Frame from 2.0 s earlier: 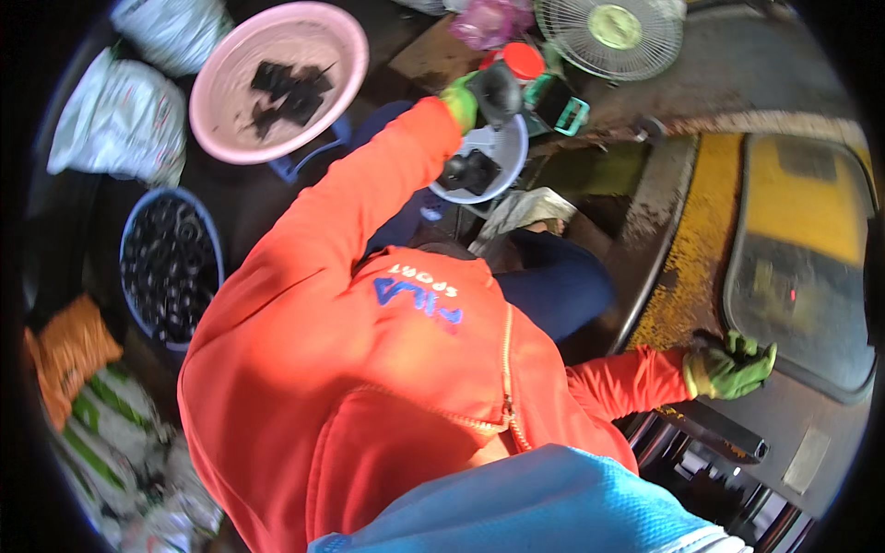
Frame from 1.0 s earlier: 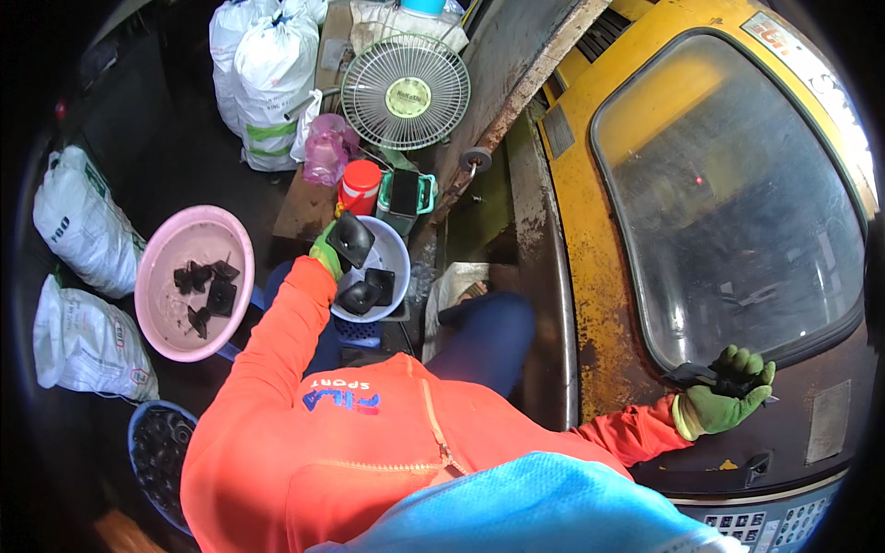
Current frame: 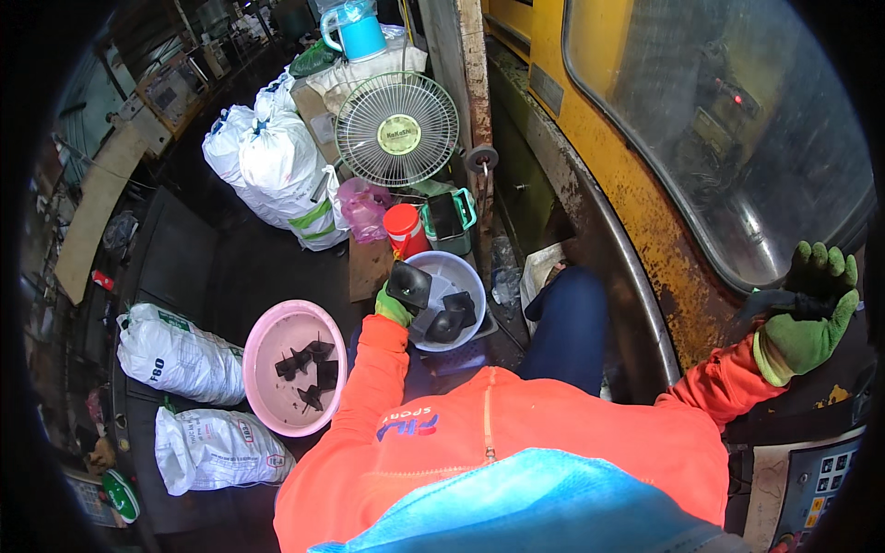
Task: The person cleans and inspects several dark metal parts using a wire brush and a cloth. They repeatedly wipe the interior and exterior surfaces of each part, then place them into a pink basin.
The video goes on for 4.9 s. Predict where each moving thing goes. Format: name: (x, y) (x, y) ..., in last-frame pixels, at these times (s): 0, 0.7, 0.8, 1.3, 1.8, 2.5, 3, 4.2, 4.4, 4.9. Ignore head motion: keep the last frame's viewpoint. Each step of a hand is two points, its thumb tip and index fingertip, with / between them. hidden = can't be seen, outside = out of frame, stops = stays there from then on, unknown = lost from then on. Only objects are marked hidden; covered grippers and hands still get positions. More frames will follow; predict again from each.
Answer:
black horn-shaped part with square flange: (408, 285) (405, 283) (405, 283) (407, 280) (394, 258) (432, 218) (440, 229) (421, 229) (418, 223) (412, 211)
small black-handled trimming knife: (794, 303) (791, 294) (792, 295) (789, 287) (802, 285) (479, 216) (468, 214) (463, 222) (463, 226) (454, 233)
left hand: (421, 288)/(415, 276) (400, 277)/(406, 271) (410, 278)/(408, 269) (414, 277)/(410, 267) (419, 246)/(411, 249) (428, 215)/(429, 206) (411, 211)/(438, 200) (408, 212)/(421, 197) (405, 214)/(417, 190) (417, 219)/(408, 183)
right hand: (848, 307)/(845, 258) (843, 301)/(839, 251) (843, 300)/(840, 251) (841, 291)/(836, 243) (853, 291)/(848, 246) (461, 212)/(462, 211) (462, 210)/(450, 217) (452, 225)/(446, 216) (450, 229)/(447, 223) (442, 229)/(436, 240)

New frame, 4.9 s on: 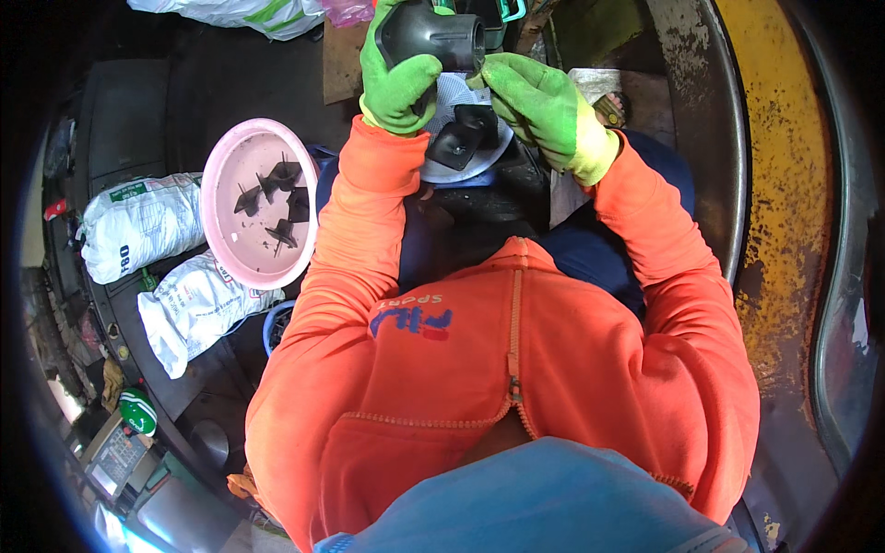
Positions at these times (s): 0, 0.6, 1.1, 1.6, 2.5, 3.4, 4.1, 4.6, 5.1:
black horn-shaped part with square flange: (430, 40) (451, 42) (490, 75) (453, 59) (433, 48) (416, 39) (233, 233) (363, 335) (320, 366)
small black-handled trimming knife: (509, 86) (549, 85) (558, 54) (537, 68) (520, 87) (598, 70) (552, 59) (575, 62) (588, 72)
left hand: (443, 64)/outside (484, 90)/outside (465, 42)/(512, 37) (425, 50)/(464, 5) (438, 66)/outside (400, 49)/outside (222, 258)/(223, 228) (389, 329)/(387, 327) (338, 355)/(335, 349)
right hand: (489, 74)/(470, 87) (521, 49)/(500, 71) (536, 56)/(522, 31) (519, 69)/(506, 44) (495, 84)/(484, 59) (594, 17)/(560, 19) (535, 13)/(517, 28) (556, 26)/(548, 45) (558, 31)/(553, 49)

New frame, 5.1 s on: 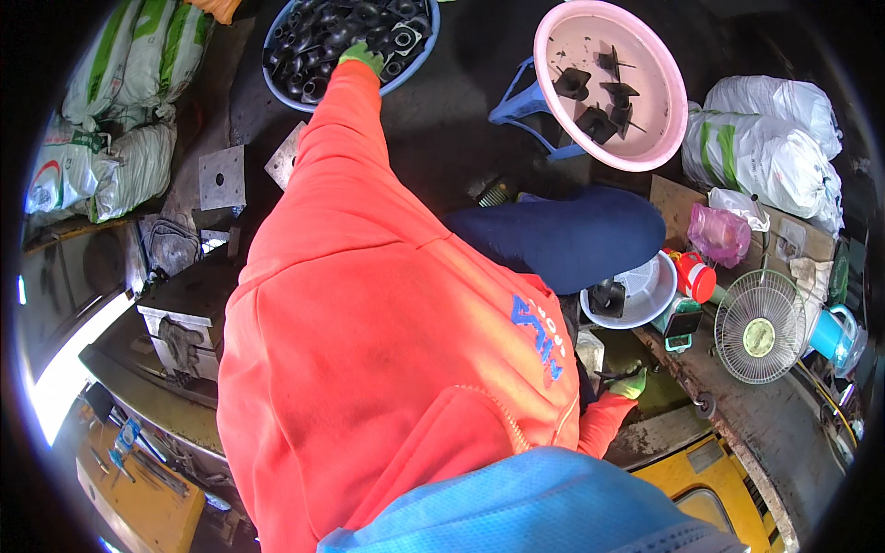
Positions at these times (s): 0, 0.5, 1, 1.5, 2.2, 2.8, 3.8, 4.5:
black horn-shaped part with square flange: (613, 299) (613, 299) (613, 299) (644, 328) (700, 386) (692, 403) stops
small black-handled trimming knife: (622, 376) (651, 385) (655, 378) (658, 375) (662, 391) hidden hidden hidden
left hand: (372, 73)/(376, 67) (460, 141)/(461, 140) (668, 307)/(669, 307) (653, 326)/(657, 328) (679, 381)/(706, 377) (665, 397)/(695, 397) (663, 401)/(688, 403) (663, 403)/(684, 407)
right hand: (650, 364)/(640, 359) (666, 379)/(665, 365) (661, 371)/(659, 368) (666, 372)/(658, 365) (677, 387)/(676, 373) (675, 367)/(689, 367) (670, 370)/(684, 366) (661, 367)/(682, 371)

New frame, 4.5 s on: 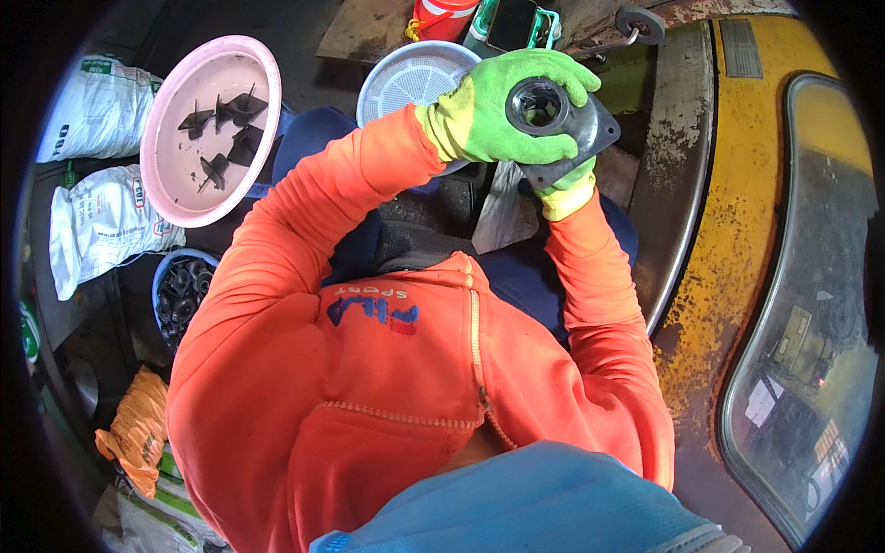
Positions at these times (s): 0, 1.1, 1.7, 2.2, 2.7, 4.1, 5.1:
black horn-shaped part with square flange: (559, 122) (557, 114) (542, 142) (553, 124) (542, 151) (565, 117) (562, 104)
left hand: (560, 149)/(586, 106) (565, 139)/(574, 90) (543, 169)/(572, 133) (565, 144)/(576, 99) (542, 177)/(575, 142) (582, 145)/(579, 93) (574, 128)/(572, 67)
right hand: (503, 126)/(518, 87) (512, 110)/(519, 78) (503, 158)/(504, 115) (513, 126)/(519, 83) (501, 173)/(508, 122) (544, 122)/(542, 93) (560, 132)/(541, 117)

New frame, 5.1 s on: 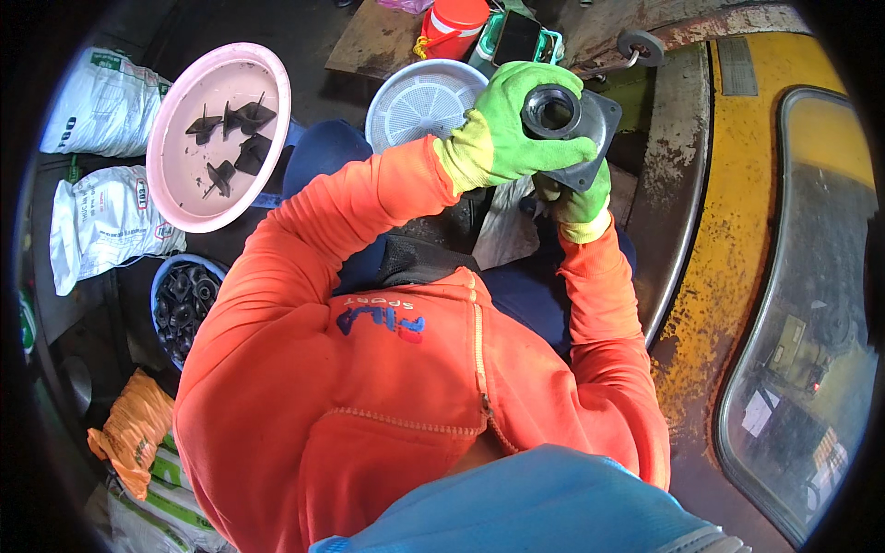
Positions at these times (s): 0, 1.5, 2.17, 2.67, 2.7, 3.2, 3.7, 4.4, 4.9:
black horn-shaped part with square flange: (568, 127) (567, 151) (524, 215) (570, 137) (571, 140) (554, 155) (564, 143) (528, 196) (563, 142)
left hand: (577, 149)/(577, 90) (572, 170)/(579, 124) (514, 233)/(576, 211) (574, 162)/(577, 106) (575, 162)/(577, 107) (561, 179)/(575, 135) (573, 172)/(580, 112) (517, 223)/(573, 189) (575, 167)/(582, 120)
right hand: (564, 152)/(546, 137) (515, 151)/(525, 118) (487, 228)/(491, 156) (587, 145)/(567, 107) (587, 148)/(567, 108) (508, 170)/(518, 126) (543, 146)/(556, 106) (499, 190)/(508, 140) (518, 140)/(536, 103)

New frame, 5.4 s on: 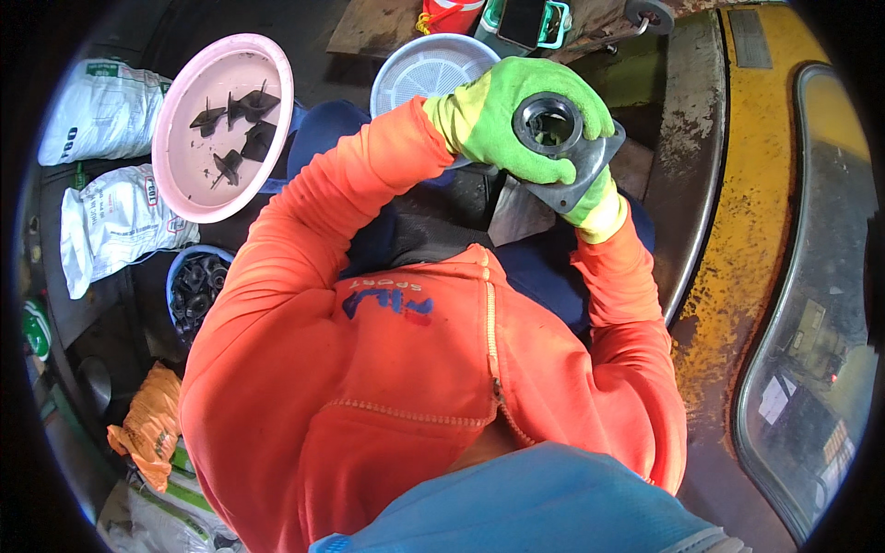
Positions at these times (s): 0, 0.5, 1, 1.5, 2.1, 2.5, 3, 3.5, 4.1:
black horn-shaped part with square flange: (564, 144) (594, 106) (559, 138) (549, 92) (567, 77) (530, 71) (510, 68) (525, 43) (540, 65)
small black-handled trimming knife: hidden hidden hidden (553, 145) (606, 114) (615, 92) (576, 101) (554, 107) (579, 145)
left hand: (565, 179)/(597, 137) (579, 139)/(600, 69) (571, 170)/(598, 122) (527, 82)/(574, 79) (544, 47)/(542, 22) (512, 15)/(568, 50) (506, 32)/(543, 41) (529, 54)/(551, 7) (540, 99)/(551, 5)
right hand: (507, 177)/(520, 115) (536, 118)/(550, 78) (507, 170)/(524, 103) (549, 134)/(526, 136) (604, 91)/(588, 77) (594, 79)/(600, 66) (565, 100)/(565, 75) (544, 99)/(533, 84) (578, 100)/(542, 117)

